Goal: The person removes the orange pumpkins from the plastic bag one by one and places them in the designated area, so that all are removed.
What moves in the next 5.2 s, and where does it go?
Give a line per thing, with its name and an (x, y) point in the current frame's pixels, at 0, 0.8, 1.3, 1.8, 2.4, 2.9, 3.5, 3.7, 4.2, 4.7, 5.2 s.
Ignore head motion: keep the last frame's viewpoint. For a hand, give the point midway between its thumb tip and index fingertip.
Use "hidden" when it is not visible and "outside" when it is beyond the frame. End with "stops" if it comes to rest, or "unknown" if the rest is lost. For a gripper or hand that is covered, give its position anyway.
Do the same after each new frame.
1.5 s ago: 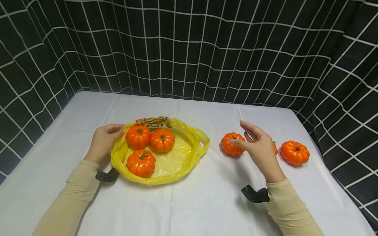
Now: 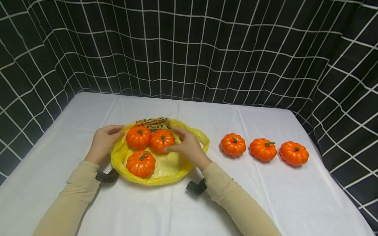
small orange pumpkin: (162, 142) (162, 141) (163, 142) (174, 144) (190, 150) (205, 156) (223, 162) (226, 167) (235, 174) (237, 175) (238, 176)
right hand: (178, 136) (174, 136) (176, 137) (186, 141) (201, 146) (215, 151) (232, 157) (235, 161) (243, 167) (245, 169) (245, 169)

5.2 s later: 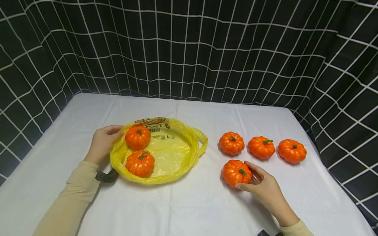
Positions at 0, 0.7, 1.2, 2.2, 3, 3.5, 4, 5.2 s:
orange pumpkin with long stem: (141, 164) (141, 164) (141, 164) (141, 164) (140, 164) (140, 163) (153, 155) (206, 153)
right hand: (244, 167) (242, 163) (210, 157) (162, 153) (155, 154) (155, 155) (167, 148) (216, 147)

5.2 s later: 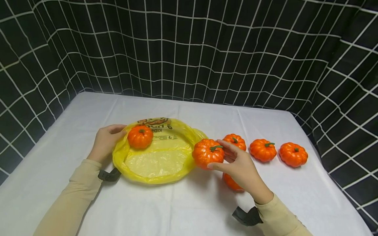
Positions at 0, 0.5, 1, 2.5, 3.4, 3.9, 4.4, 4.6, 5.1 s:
orange pumpkin with long stem: (208, 154) (229, 154) (247, 156) (273, 172) (275, 177) stops
right hand: (218, 149) (239, 149) (254, 150) (280, 164) (281, 168) (282, 168) (282, 169) (282, 168) (276, 155)

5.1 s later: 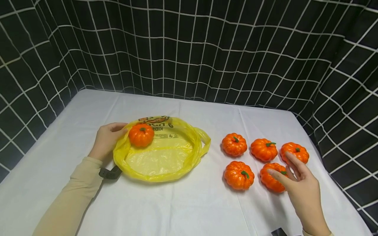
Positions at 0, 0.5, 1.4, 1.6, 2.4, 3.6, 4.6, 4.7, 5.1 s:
smooth orange pumpkin: (141, 135) (141, 135) (141, 135) (141, 135) (141, 135) (142, 137) (191, 141) (197, 141) (226, 142)
right hand: (277, 155) (230, 146) (186, 136) (179, 135) (158, 132) (159, 133) (206, 138) (212, 139) (239, 140)

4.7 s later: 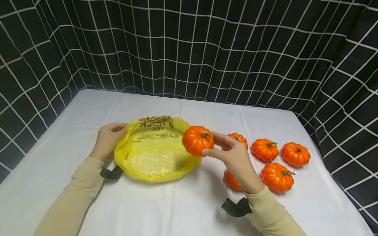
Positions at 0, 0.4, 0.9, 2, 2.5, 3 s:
smooth orange pumpkin: (198, 141) (227, 142) (258, 147) (307, 165) (317, 173) (316, 181)
right hand: (213, 139) (241, 140) (271, 146) (314, 163) (323, 171) (323, 177)

